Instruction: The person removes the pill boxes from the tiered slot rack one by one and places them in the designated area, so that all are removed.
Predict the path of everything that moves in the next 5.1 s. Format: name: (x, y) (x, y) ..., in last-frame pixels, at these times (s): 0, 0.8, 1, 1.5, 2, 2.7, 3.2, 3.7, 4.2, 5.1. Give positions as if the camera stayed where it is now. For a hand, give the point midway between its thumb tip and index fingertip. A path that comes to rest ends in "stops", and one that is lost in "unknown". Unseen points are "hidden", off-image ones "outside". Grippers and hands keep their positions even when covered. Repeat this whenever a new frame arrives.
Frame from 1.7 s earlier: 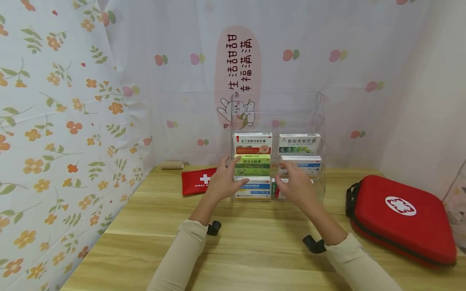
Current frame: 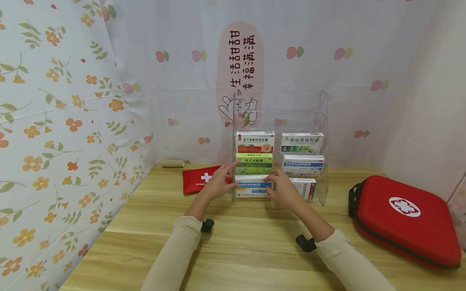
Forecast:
blue, white and yellow pill box: (254, 187) (254, 187) (254, 187) (254, 184) (256, 177) (263, 178) (263, 184) (261, 194) (260, 201) (257, 205)
right hand: (268, 186) (267, 190) (267, 190) (267, 186) (271, 178) (281, 178) (283, 183) (280, 191) (278, 196) (274, 199)

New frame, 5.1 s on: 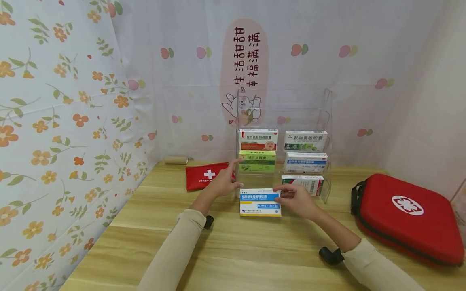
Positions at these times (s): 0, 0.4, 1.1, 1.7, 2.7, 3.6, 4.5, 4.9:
blue, white and yellow pill box: (261, 202) (260, 204) (259, 205) (258, 207) (253, 208) stops
right hand: (277, 197) (278, 201) (274, 206) (274, 208) (268, 207) (267, 207) (274, 205) (284, 200)

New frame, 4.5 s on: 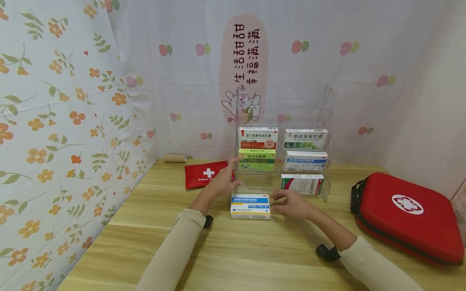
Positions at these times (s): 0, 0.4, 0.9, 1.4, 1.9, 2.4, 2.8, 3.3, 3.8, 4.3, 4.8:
white, green and pink pill box: (301, 184) (301, 184) (301, 184) (301, 185) (299, 184) (295, 185) (295, 185) (295, 183) (295, 177) (295, 175) (293, 182)
right hand: (273, 204) (283, 199) (305, 188) (316, 186) (313, 187) (313, 187) (312, 189) (313, 186) (312, 180) (314, 179) (314, 184)

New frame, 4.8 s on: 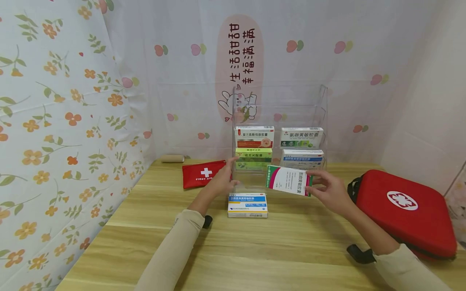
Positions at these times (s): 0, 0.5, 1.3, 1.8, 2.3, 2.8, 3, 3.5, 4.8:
white, green and pink pill box: (289, 180) (290, 190) (291, 200) (292, 203) (290, 202) stops
right hand: (310, 182) (310, 189) (311, 197) (310, 199) (308, 200) (306, 203) (306, 204) (306, 205) (317, 166)

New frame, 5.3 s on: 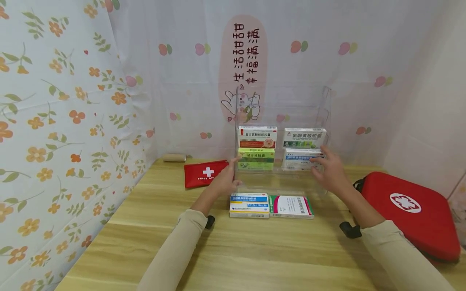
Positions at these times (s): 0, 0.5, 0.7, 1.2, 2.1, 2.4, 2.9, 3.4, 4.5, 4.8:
blue, white and yellow pill box: (304, 159) (304, 161) (302, 160) (301, 161) (305, 152) (304, 149) (306, 158) (309, 168) (324, 192) (328, 193)
right hand: (316, 165) (317, 164) (316, 164) (313, 165) (318, 159) (322, 158) (325, 165) (330, 174) (344, 191) (350, 192)

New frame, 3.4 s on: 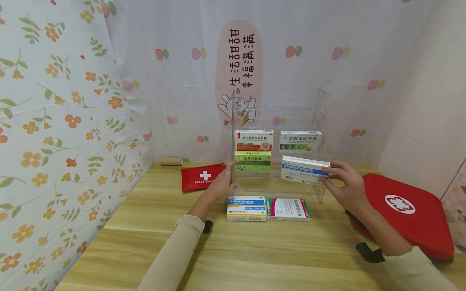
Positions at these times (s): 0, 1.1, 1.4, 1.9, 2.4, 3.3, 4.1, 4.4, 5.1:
blue, white and yellow pill box: (247, 209) (247, 209) (247, 209) (247, 209) (247, 209) (244, 208) (239, 208) (236, 208) (234, 209)
white, green and pink pill box: (288, 209) (288, 209) (288, 209) (288, 209) (288, 209) (285, 209) (280, 210) (277, 210) (275, 210)
blue, white and yellow pill box: (305, 171) (319, 193) (324, 195) (330, 196) (334, 199) (330, 204) (325, 209) (322, 211) (318, 211)
right hand: (326, 176) (340, 193) (346, 193) (352, 191) (353, 190) (346, 195) (338, 202) (334, 203) (330, 205)

